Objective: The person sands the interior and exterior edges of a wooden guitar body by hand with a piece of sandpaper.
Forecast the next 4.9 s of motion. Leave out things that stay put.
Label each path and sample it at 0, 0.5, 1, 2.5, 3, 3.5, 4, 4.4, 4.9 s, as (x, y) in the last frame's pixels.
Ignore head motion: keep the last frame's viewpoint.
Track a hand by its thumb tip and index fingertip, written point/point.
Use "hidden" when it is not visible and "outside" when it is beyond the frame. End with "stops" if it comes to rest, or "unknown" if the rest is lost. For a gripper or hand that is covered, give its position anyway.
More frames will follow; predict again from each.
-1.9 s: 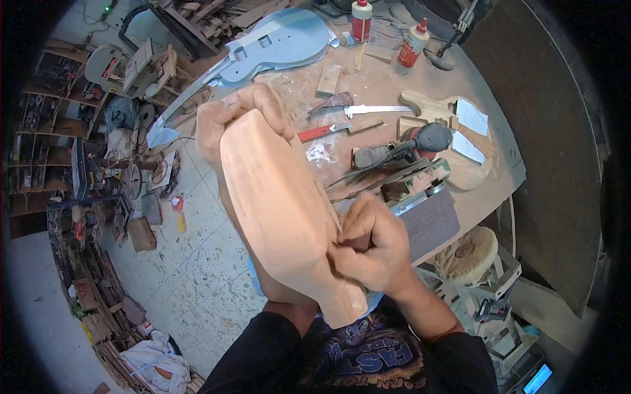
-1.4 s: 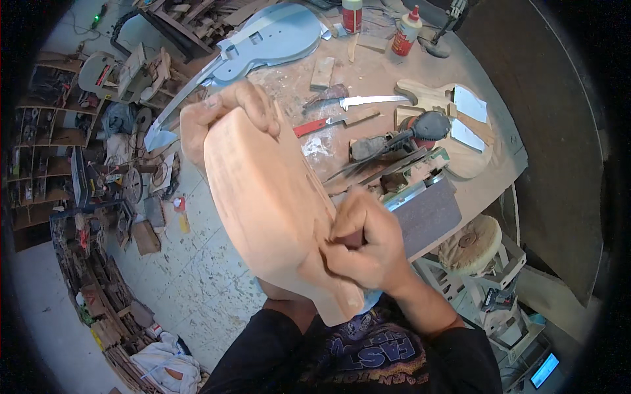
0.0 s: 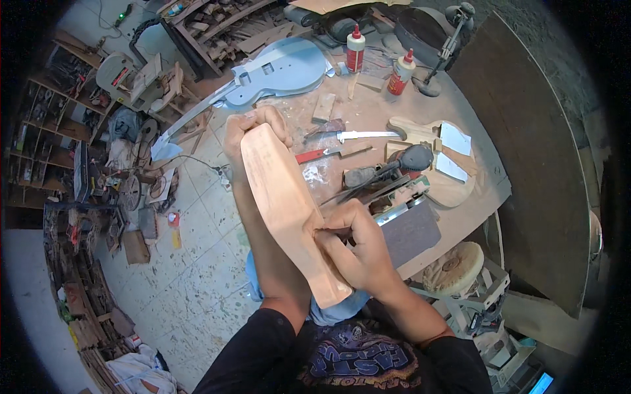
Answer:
small piece of sandpaper: (338, 233) (336, 225) (337, 222) (339, 210) (341, 213) (340, 213) (335, 216) (339, 235) (336, 236)
right hand: (323, 229)/(326, 220) (316, 222)/(331, 220) (313, 213)/(330, 213) (317, 217)/(337, 220) (318, 220)/(339, 225) (317, 220)/(338, 223) (313, 224)/(336, 225) (315, 228)/(337, 228) (314, 230)/(336, 231)

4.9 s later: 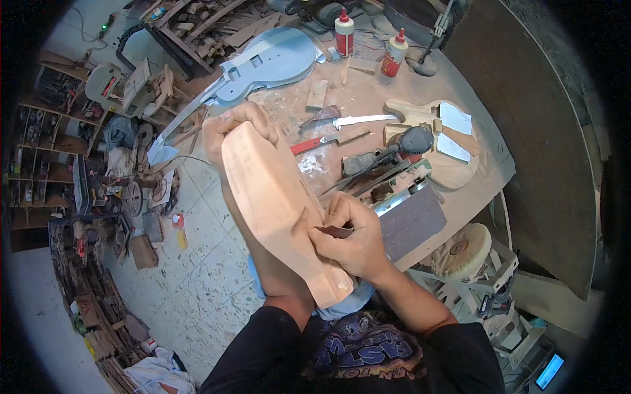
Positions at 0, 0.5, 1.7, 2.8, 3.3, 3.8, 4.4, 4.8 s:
small piece of sandpaper: (335, 231) (337, 231) (336, 230) (334, 199) (335, 200) (341, 208) (350, 221) (346, 220)
right hand: (312, 227)/(335, 226) (310, 221)/(336, 222) (312, 227)/(336, 225) (305, 211)/(317, 180) (307, 209)/(315, 190) (311, 220)/(321, 201) (328, 243)/(331, 217) (327, 241)/(327, 213)

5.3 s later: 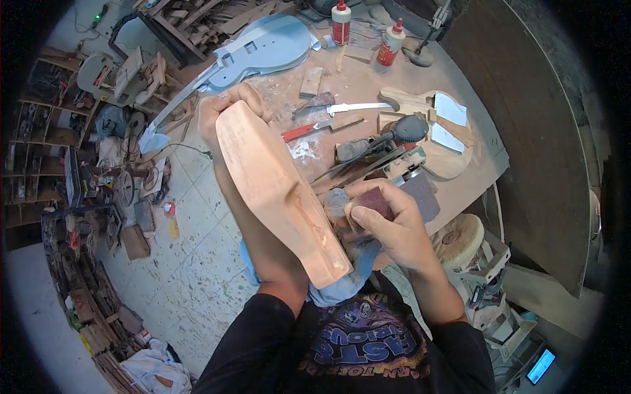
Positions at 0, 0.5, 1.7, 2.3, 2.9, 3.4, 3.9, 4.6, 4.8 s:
small piece of sandpaper: (370, 205) (372, 218) (368, 232) (351, 218) (348, 221) (343, 215) (342, 213) (344, 217) (341, 223)
right hand: (359, 210)/(351, 195) (373, 216)/(368, 205) (357, 239)/(354, 227) (342, 228)/(337, 218) (329, 234)/(338, 221) (319, 231)/(333, 219) (318, 233)/(337, 221) stops

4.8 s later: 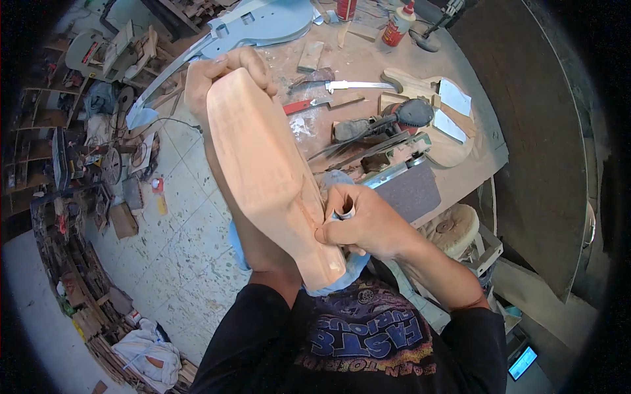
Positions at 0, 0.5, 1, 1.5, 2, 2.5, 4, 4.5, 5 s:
unpainted wooden guitar body: (273, 179) (275, 179) (274, 176) (276, 176) stops
small piece of sandpaper: (342, 212) (343, 210) (368, 186) (365, 210) (355, 212) (344, 203) (346, 199) (348, 205) (395, 190)
left hand: (212, 56)/(255, 78) (215, 57)/(256, 79) (218, 57)/(256, 77) (215, 58)/(254, 78) (217, 59)/(255, 79) (224, 54)/(263, 77) (229, 48)/(269, 72) (225, 50)/(266, 73) (228, 53)/(264, 76)
right hand: (316, 226)/(339, 211) (315, 222)/(337, 210) (330, 198)/(352, 191) (349, 223)/(353, 203) (340, 227)/(341, 214) (319, 219)/(337, 212) (319, 224)/(339, 214) (320, 222)/(338, 213) (350, 185)/(366, 183)

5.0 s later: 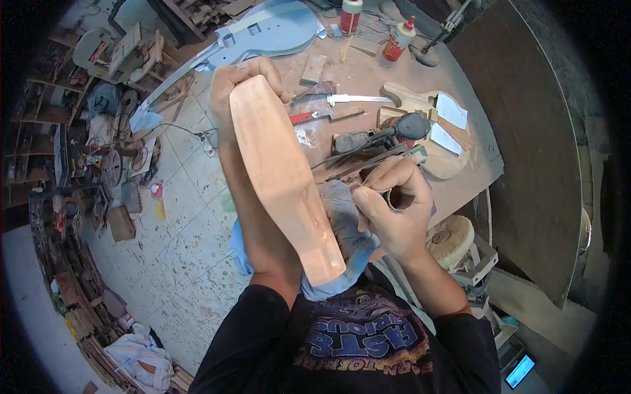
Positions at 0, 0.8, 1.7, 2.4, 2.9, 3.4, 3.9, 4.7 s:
small piece of sandpaper: (392, 197) (350, 221) (340, 216) (339, 219) (333, 197) (327, 188) (329, 186) (338, 187)
left hand: (241, 64)/(273, 88) (238, 64)/(273, 88) (236, 63)/(272, 86) (226, 65)/(264, 89) (230, 62)/(267, 87) (228, 64)/(261, 87) stops
right hand: (350, 192)/(365, 190) (328, 226)/(334, 216) (322, 218)/(339, 215) (314, 210)/(330, 205) (311, 197)/(326, 189) (308, 193)/(322, 182) (308, 195)/(327, 191) (307, 192)/(328, 189)

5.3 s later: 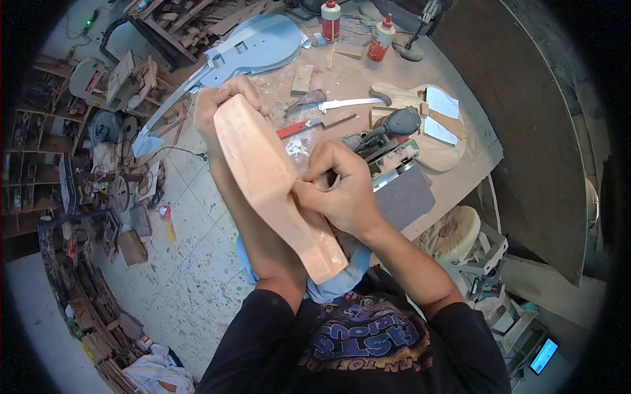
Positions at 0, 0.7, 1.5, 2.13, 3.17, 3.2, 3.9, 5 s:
small piece of sandpaper: (326, 180) (332, 209) (322, 182) (329, 188) (332, 186) (328, 181) (378, 189) (355, 202)
right hand: (300, 198)/(319, 193) (302, 210)/(323, 204) (297, 199)/(322, 194) (300, 203)/(324, 201) (301, 191)/(327, 187) (300, 193)/(325, 189) (358, 179)/(366, 175) (340, 223)/(325, 200)

